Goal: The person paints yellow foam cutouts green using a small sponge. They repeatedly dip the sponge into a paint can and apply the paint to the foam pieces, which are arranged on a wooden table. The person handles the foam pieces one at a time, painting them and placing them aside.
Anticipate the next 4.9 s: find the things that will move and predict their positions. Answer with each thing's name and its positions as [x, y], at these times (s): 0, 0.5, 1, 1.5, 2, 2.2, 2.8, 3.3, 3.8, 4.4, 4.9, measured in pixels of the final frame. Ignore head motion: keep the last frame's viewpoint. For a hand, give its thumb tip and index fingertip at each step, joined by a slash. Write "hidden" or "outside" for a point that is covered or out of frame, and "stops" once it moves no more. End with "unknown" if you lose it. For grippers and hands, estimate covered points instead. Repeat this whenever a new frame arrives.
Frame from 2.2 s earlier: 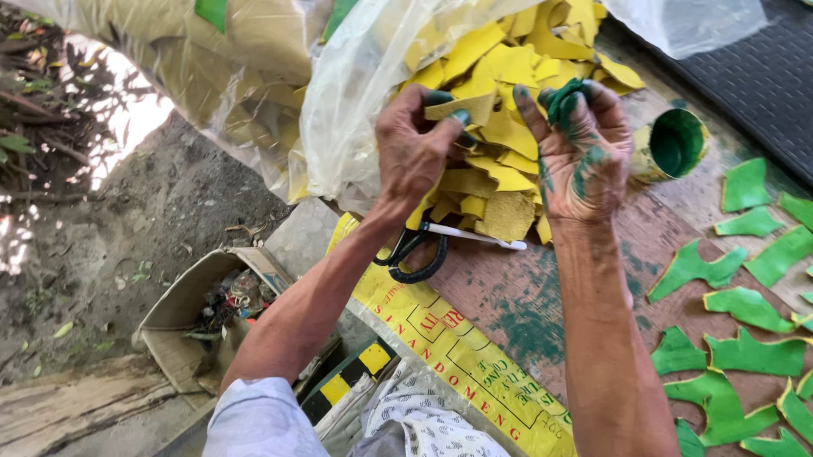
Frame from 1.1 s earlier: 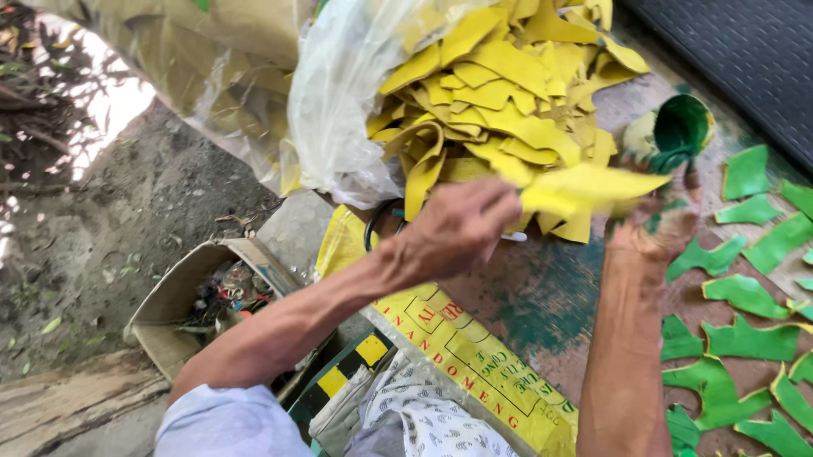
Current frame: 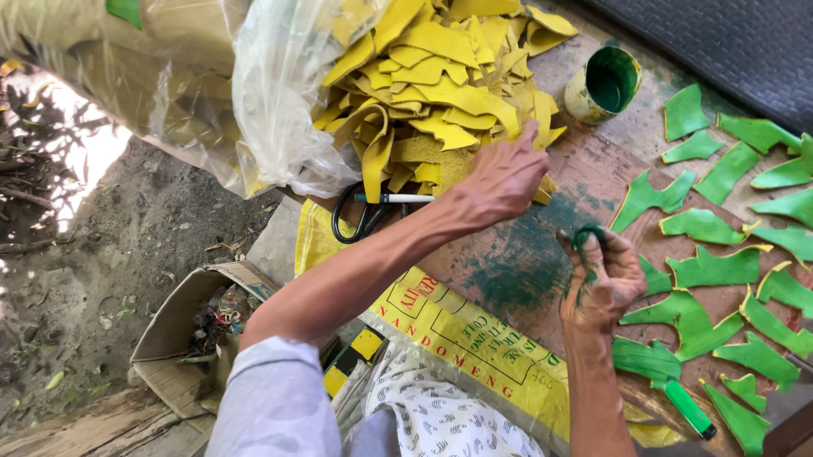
small green paint sponge: [588, 237] [603, 245] [623, 245] [592, 207] [591, 196] [592, 194] [571, 213] [560, 217] [532, 203] [523, 229] [545, 279]
cross-shaped foam cutout: hidden [568, 8] [512, 237] [522, 228] [512, 235] [512, 235] [519, 234] [514, 236] [513, 235] [519, 274] [527, 261]
white and teal toothbrush: [400, 198] [400, 198] [400, 198] [400, 198] [400, 198] [400, 198] [400, 198] [400, 198] [400, 198] [398, 209] [489, 251]
left hand: [518, 174]/[512, 178] [531, 47]/[514, 42] [487, 214]/[497, 206] [506, 220]/[523, 204] [512, 168]/[518, 135] [507, 160]/[515, 128] [457, 221]/[474, 208] [414, 190]/[432, 145] [405, 198]/[402, 192] [368, 211]/[369, 207] [419, 287]/[430, 268]
right hand: [593, 238]/[600, 233] [609, 246]/[616, 243] [628, 248]/[637, 246] [596, 209]/[602, 204] [593, 199]/[600, 194] [593, 196]/[599, 191] [567, 214]/[578, 206] [559, 219]/[566, 211] [533, 207]/[536, 199] [520, 232]/[526, 222] [543, 292]/[551, 280]

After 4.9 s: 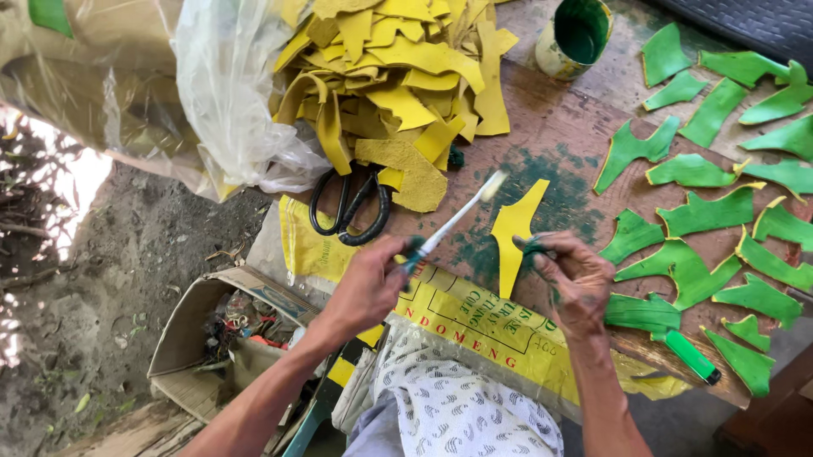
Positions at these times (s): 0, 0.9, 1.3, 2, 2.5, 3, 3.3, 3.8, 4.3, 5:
small green paint sponge: [535, 246] [583, 194] [507, 267] [504, 267] [504, 273] [552, 191] [540, 189] [543, 189] [544, 188] [580, 196]
cross-shaped foam cutout: [513, 230] [512, 233] [507, 234] [505, 235] [504, 241] [510, 242] [506, 242] [512, 242] [512, 236] [526, 180]
white and teal toothbrush: [451, 223] [499, 220] [502, 209] [506, 206] [507, 227] [503, 211] [494, 233] [481, 228] [466, 206] [427, 204]
left hand: [406, 270]/[416, 249] [448, 237]/[457, 231] [460, 213]/[460, 221] [459, 212]/[455, 224] [463, 216]/[465, 227] [462, 229]/[468, 234] [455, 250]/[465, 254] [442, 244]/[457, 246] [423, 224]/[436, 224] [494, 236]/[493, 226]
right hand: [534, 259]/[540, 247] [576, 201]/[580, 192] [507, 276]/[510, 266] [505, 278]/[507, 267] [505, 280]/[507, 270] [551, 189]/[554, 179] [541, 191]/[545, 181] [543, 191]/[547, 181] [547, 190]/[551, 180] [580, 197]/[587, 189]

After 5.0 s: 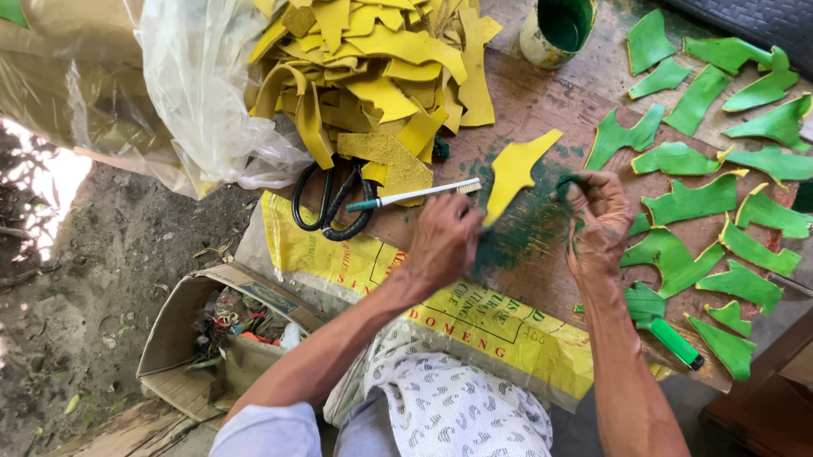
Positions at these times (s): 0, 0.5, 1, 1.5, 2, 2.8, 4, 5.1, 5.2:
small green paint sponge: [567, 185] [505, 210] [503, 209] [508, 208] [506, 211] [519, 215] [497, 234] [537, 195] [549, 198]
cross-shaped foam cutout: [513, 169] [511, 158] [519, 154] [518, 157] [521, 156] [502, 178] [502, 180] [501, 200] [497, 212]
white and teal toothbrush: [414, 194] [414, 194] [437, 159] [438, 158] [437, 157] [418, 191] stops
left hand: [482, 226]/[481, 217] [465, 264]/[467, 246] [429, 171]/[426, 172] [428, 174]/[427, 168] [428, 173]/[427, 168] [482, 242]/[476, 213] [474, 248]/[465, 214] [480, 254]/[470, 229] [474, 266]/[468, 239]
right hand: [567, 186]/[574, 178] [487, 213]/[492, 198] [484, 210]/[491, 198] [487, 205]/[496, 198] [487, 207]/[496, 198] [500, 211]/[510, 202] [486, 221]/[494, 214] [527, 187]/[535, 184] [528, 192]/[539, 186]

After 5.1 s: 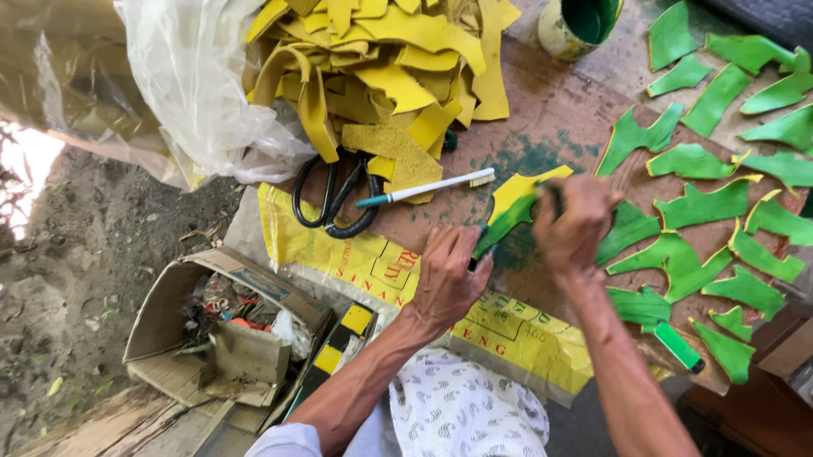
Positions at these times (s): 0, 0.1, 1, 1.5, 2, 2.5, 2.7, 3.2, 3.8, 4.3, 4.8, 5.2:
small green paint sponge: [549, 196] [563, 200] [551, 220] [562, 203] [505, 245] [504, 237] [534, 212] [538, 208] [551, 204] [584, 188] [510, 248] [503, 244]
cross-shaped foam cutout: [513, 201] [509, 214] [510, 223] [510, 221] [510, 214] [507, 209] [502, 229] [503, 227] [513, 215] [522, 196] [532, 195] [526, 190]
left hand: [488, 255]/[480, 230] [482, 269]/[477, 241] [485, 274]/[479, 253] [482, 276]/[476, 255] [485, 272]/[477, 253] [484, 268]/[476, 252] [483, 273]/[477, 257] [482, 277]/[475, 259] [489, 263]/[483, 244] [491, 245]/[488, 220] [474, 255]/[468, 224] [474, 253]/[459, 208]
right hand: [539, 186]/[548, 183] [541, 193]/[554, 187] [534, 210]/[539, 211] [550, 195]/[557, 194] [508, 225]/[513, 225] [500, 217]/[504, 217] [513, 210]/[516, 210] [514, 207]/[520, 205] [542, 189]/[547, 201] [576, 187]/[587, 183] [500, 245]/[506, 238] [491, 239]/[496, 232]

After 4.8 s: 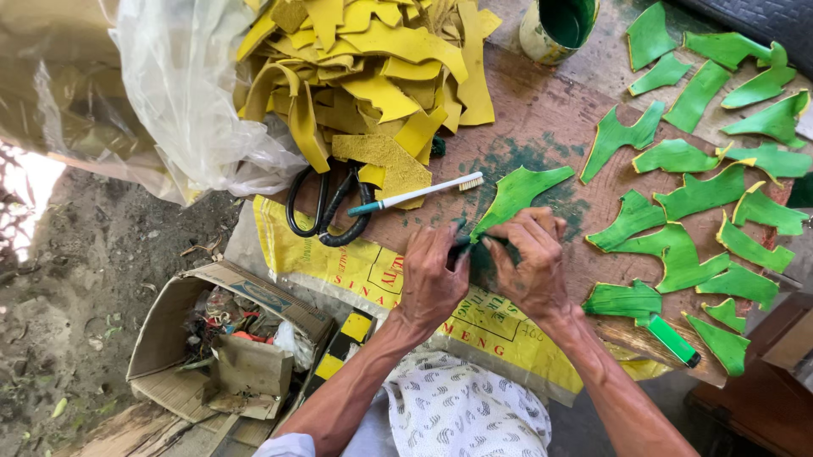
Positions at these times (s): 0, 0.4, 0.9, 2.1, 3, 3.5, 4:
small green paint sponge: [498, 245] [491, 242] [475, 241] [513, 202] [536, 180] [500, 252] [564, 205]
cross-shaped foam cutout: [517, 193] [511, 188] [516, 185] [502, 194] [507, 203] [499, 214] [498, 220]
left hand: [464, 254]/[456, 223] [464, 252]/[446, 208] [462, 254]/[442, 209] [470, 246]/[453, 218] [473, 255]/[461, 233] [468, 283]/[457, 257] [467, 281]/[464, 261]
right hand: [488, 243]/[493, 236] [480, 238]/[484, 231] [474, 239]/[475, 235] [501, 197]/[505, 198] [520, 172]/[526, 171] [488, 248]/[494, 244] [550, 191]/[557, 195]

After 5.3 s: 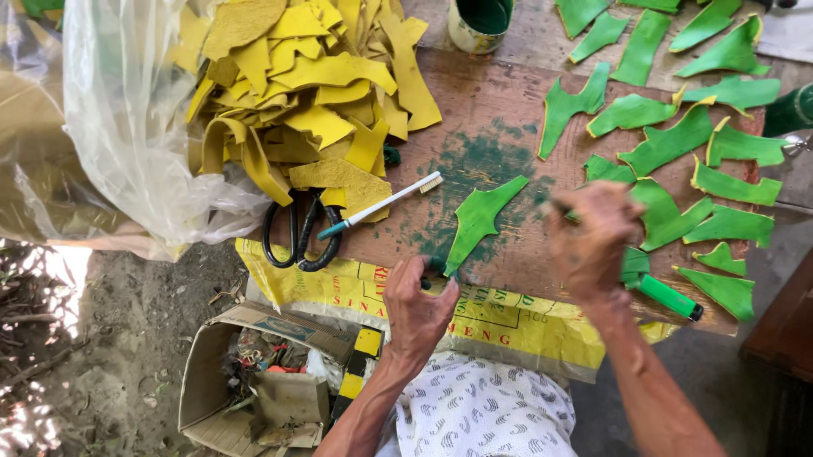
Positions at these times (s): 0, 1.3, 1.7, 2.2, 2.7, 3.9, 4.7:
small green paint sponge: [560, 209] [661, 235] [635, 240] [621, 226] [641, 199] [643, 205] [626, 223]
cross-shaped foam cutout: [478, 217] [489, 202] [517, 193] [526, 133] hidden hidden outside
left hand: [454, 277]/[440, 266] [458, 251]/[444, 239] [492, 248]/[482, 234] [530, 170]/[536, 145] outside unknown
right hand: [540, 206]/[552, 201] [663, 235]/[672, 231] [632, 240]/[640, 239] [618, 227]/[625, 221] [639, 202]/[650, 196] [643, 203]/[654, 199] [625, 229]/[634, 213]

